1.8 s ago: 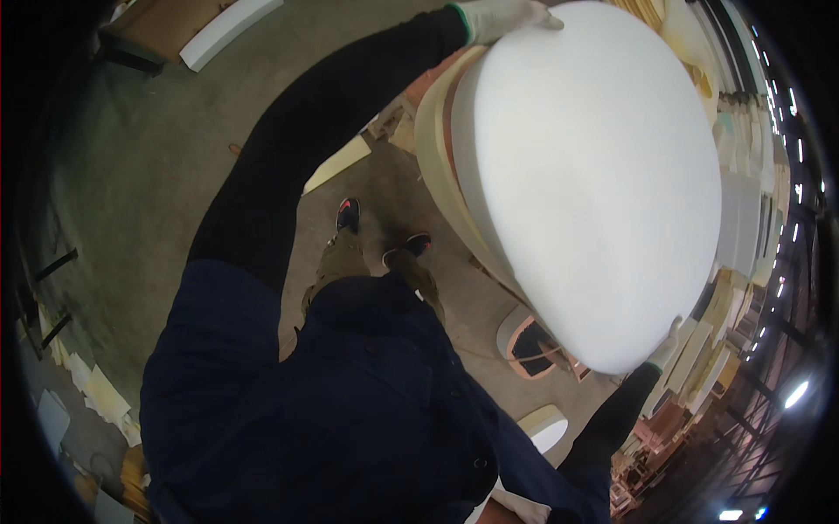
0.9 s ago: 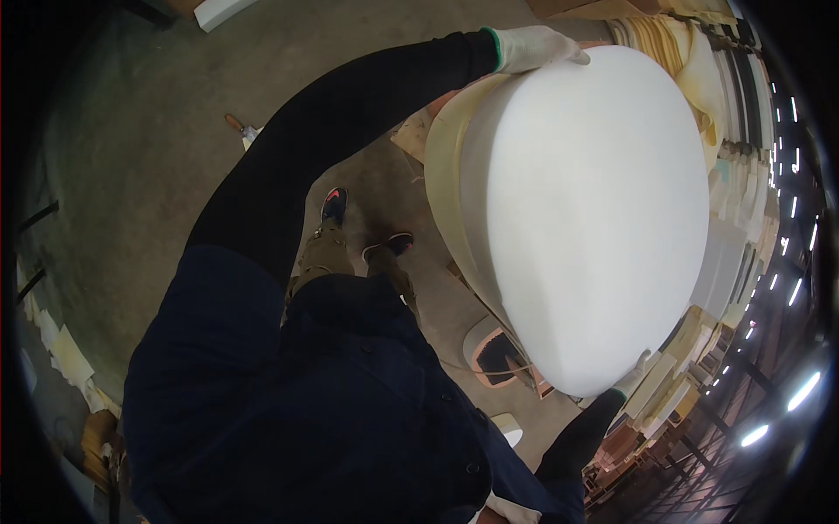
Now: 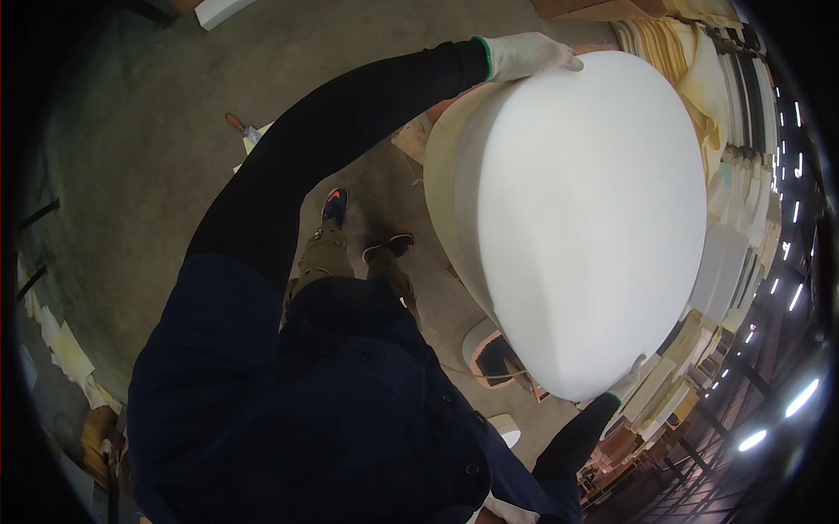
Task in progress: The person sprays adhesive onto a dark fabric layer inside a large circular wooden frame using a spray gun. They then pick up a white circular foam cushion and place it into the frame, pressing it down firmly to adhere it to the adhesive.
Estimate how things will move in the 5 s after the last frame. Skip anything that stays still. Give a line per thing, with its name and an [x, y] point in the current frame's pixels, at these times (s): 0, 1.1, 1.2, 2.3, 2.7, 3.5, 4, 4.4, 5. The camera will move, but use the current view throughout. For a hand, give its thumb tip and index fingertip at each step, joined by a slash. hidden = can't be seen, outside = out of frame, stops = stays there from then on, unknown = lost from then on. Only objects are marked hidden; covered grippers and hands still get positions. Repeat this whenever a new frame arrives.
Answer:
white round foam cushion: [587, 220] [590, 218] [590, 217] [570, 243] [582, 214] [571, 223] [562, 263] [556, 258] [565, 250]
left hand: [574, 66]/[574, 65] [564, 92]/[572, 74] [561, 93]/[572, 73] unknown
right hand: [644, 356]/[632, 345] [630, 371]/[618, 360] [630, 372]/[617, 361] [632, 366]/[619, 356] [632, 363]/[621, 356] [639, 349]/[626, 337] [644, 330]/[631, 316] [642, 327]/[630, 313] [636, 322]/[630, 305]

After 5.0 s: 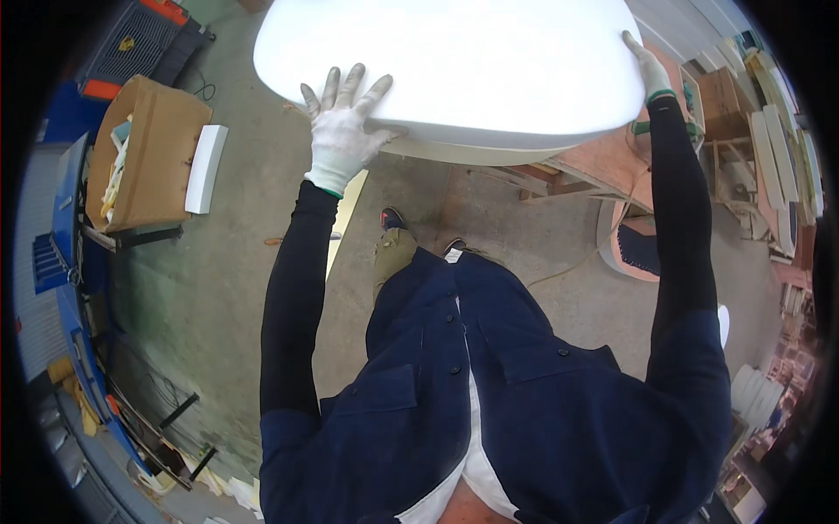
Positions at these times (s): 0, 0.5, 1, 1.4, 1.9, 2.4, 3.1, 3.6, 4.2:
white round foam cushion: [452, 52] [455, 52] [463, 55] [469, 45] [522, 38] [543, 42] [546, 50] [594, 64] [591, 59]
left hand: [401, 131]/[393, 79] [449, 144]/[446, 86] [468, 134]/[468, 113] [464, 138]/[465, 113] [535, 147]/[549, 108] [523, 139]/[526, 131] [609, 29]/[609, 37] [612, 41]/[605, 36] [611, 48]/[605, 43]
right hand: [633, 39]/[617, 39] [617, 39]/[600, 34] [613, 38]/[601, 38] [609, 41]/[602, 39] [609, 39]/[599, 44] [601, 36]/[603, 44] [614, 47]/[601, 47] [559, 133]/[599, 121] [564, 128]/[584, 130]

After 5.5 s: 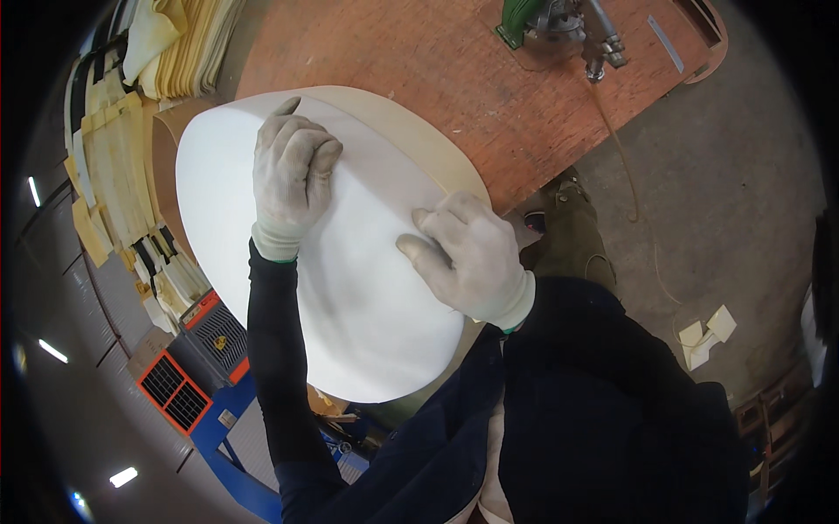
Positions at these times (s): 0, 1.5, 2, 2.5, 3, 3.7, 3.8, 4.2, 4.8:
white round foam cushion: [325, 249] [297, 199] [329, 258] [353, 324] [384, 320] [384, 293] [385, 291] [387, 299] [383, 265]
left hand: [337, 143]/[330, 147] [273, 117]/[280, 111] [245, 130]/[212, 111] [391, 391]/[364, 395] [504, 262]/[489, 272] [480, 228]/[468, 252] [479, 228]/[468, 251] [475, 230]/[471, 253] [476, 296]/[462, 303]
right hand: [410, 251]/[421, 226] [365, 214]/[353, 152] [474, 173]/[476, 120] [518, 244]/[506, 225] [447, 283]/[431, 291] [423, 281]/[411, 273] [423, 279]/[412, 270] [441, 279]/[427, 280] [487, 207]/[481, 201]

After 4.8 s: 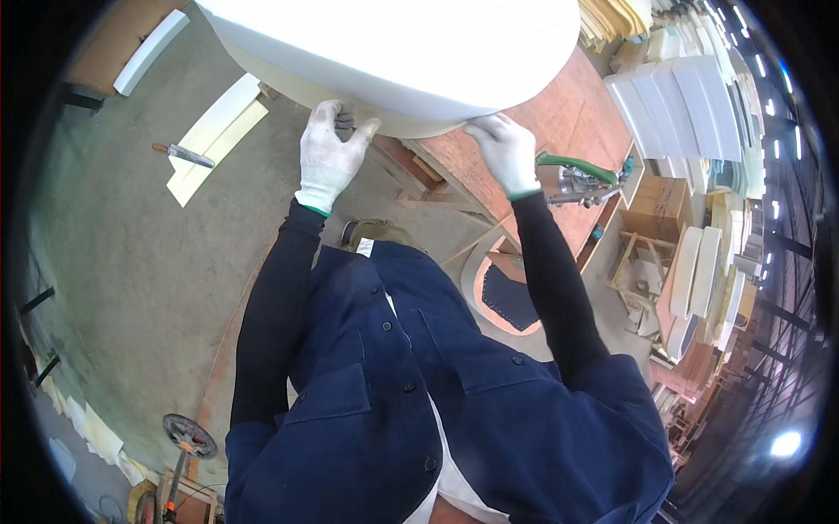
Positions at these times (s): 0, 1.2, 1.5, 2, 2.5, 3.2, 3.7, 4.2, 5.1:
white round foam cushion: [406, 39] outside outside outside outside outside outside outside outside
left hand: [375, 125]/[348, 114] [319, 101]/[287, 71] [292, 64]/[262, 49] [297, 67]/[268, 52] [253, 27]/[235, 40] [222, 17]/[214, 9] [231, 15]/[230, 2] outside outside
right hand: [473, 131]/[474, 127] [300, 28]/outside [260, 23]/outside [266, 21]/outside [241, 18]/outside outside outside outside outside

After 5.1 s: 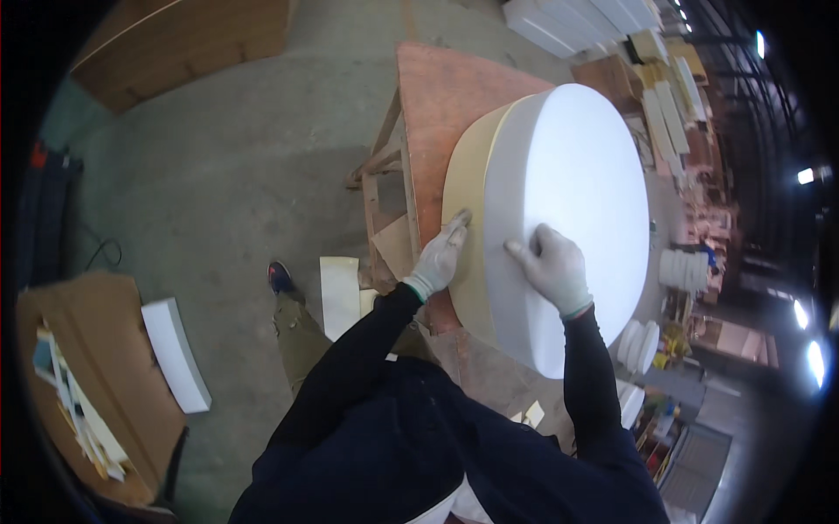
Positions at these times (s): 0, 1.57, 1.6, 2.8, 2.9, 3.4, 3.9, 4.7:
white round foam cushion: [573, 223] [563, 153] [564, 152] [566, 127] [565, 127] [564, 125] [578, 118] [583, 119]
left hand: [462, 233]/[465, 214] [482, 193]/[482, 165] [481, 194]/[481, 165] [497, 149]/[507, 133] [497, 149]/[507, 133] [498, 149]/[507, 130] [487, 118]/[504, 109] [527, 151]/[517, 129]
right hand: [512, 243]/[542, 244] [528, 165]/[544, 186] [527, 164]/[544, 185] [546, 133]/[561, 149] [545, 133]/[560, 148] [536, 132]/[552, 144] [546, 107]/[575, 131] [560, 115]/[571, 128]

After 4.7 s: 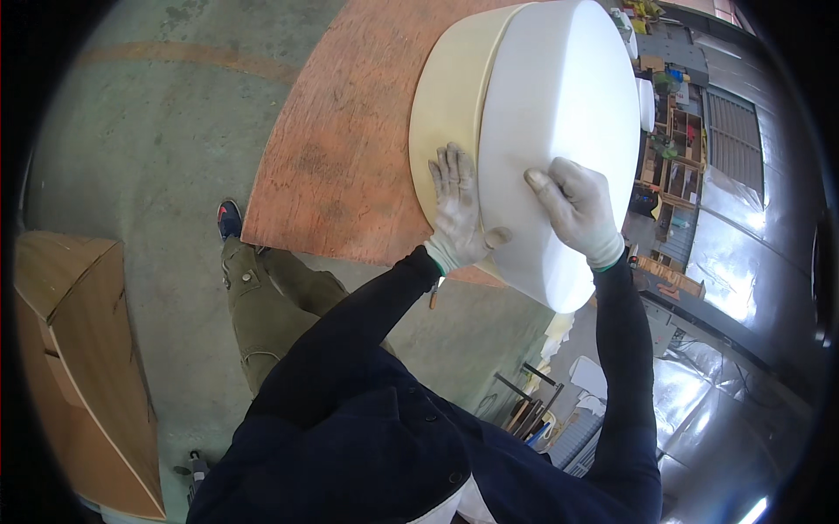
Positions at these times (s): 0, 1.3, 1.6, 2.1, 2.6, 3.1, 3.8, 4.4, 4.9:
white round foam cushion: [564, 147] [563, 94] [573, 85] [579, 63] [585, 61] [590, 48] [601, 47] [604, 46] [609, 68]
left hand: [515, 239]/[458, 153] [502, 200]/[461, 108] [468, 168]/[447, 89] [499, 142]/[480, 68] [480, 121]/[468, 65] [502, 87]/[494, 37] [493, 53]/[498, 21] [517, 57]/[519, 36] [545, 37]/[540, 37]
right hand: [534, 175]/[558, 196] [521, 121]/[543, 141] [529, 85]/[556, 119] [551, 73]/[567, 98] [533, 54]/[553, 81] [565, 41]/[576, 61] [567, 23]/[581, 49] [567, 20]/[576, 33] [608, 58]/[607, 74]

